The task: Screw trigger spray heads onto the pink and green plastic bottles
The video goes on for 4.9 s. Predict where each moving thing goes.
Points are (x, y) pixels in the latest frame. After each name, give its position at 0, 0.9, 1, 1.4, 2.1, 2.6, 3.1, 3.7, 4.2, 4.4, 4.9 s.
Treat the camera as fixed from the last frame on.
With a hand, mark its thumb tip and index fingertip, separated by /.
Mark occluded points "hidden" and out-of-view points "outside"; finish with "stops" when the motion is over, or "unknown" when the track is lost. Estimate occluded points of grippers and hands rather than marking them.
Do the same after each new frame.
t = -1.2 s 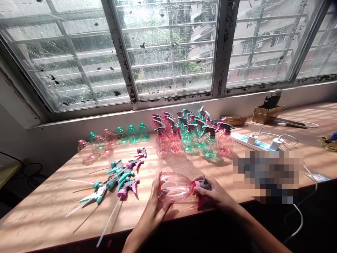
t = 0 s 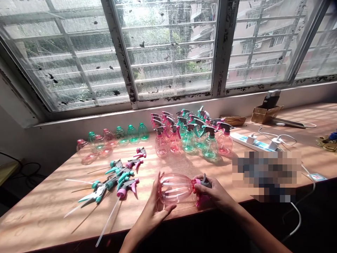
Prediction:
right hand: (195, 185)/(195, 184) (195, 186)/(194, 181) (195, 186)/(194, 182) (194, 188)/(194, 182) (194, 190)/(194, 184) (194, 192)/(194, 185) (195, 191)/(195, 185) stops

